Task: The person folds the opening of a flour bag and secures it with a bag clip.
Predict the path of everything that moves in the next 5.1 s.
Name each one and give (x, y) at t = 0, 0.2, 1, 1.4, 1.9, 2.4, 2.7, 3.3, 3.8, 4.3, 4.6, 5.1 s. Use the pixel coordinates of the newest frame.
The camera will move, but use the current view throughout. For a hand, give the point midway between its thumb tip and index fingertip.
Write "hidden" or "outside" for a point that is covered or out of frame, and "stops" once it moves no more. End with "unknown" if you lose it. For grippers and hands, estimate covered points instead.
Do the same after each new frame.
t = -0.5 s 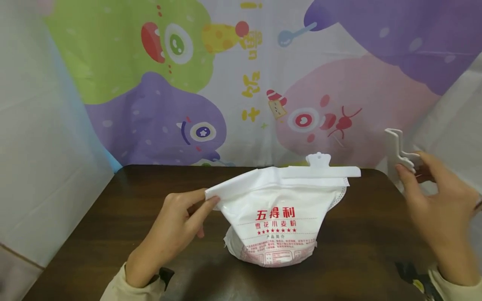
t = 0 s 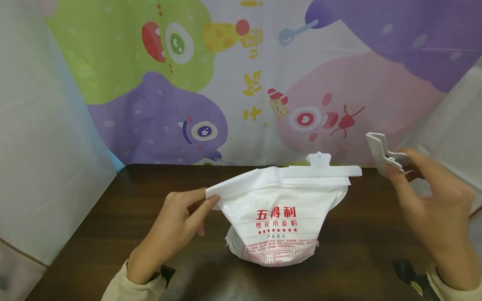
white plastic bag clip: (386, 155) (370, 162) (317, 176) (295, 176) (271, 177) (258, 171) (251, 171) (245, 171) (239, 173) (238, 181) (234, 181) (229, 183)
left hand: (219, 201) (217, 203) (222, 198) (221, 199) (219, 202) (220, 203) (219, 204) (217, 204) (218, 194) stops
right hand: (382, 158) (370, 162) (322, 176) (300, 174) (280, 173) (264, 169) (257, 169) (252, 173) (245, 174) (246, 182) (243, 182) (235, 186)

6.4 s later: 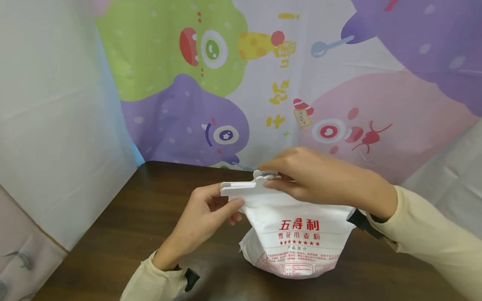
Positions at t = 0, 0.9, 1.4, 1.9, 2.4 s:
right hand: (261, 182) (261, 187) (258, 179) (283, 187) (308, 217)

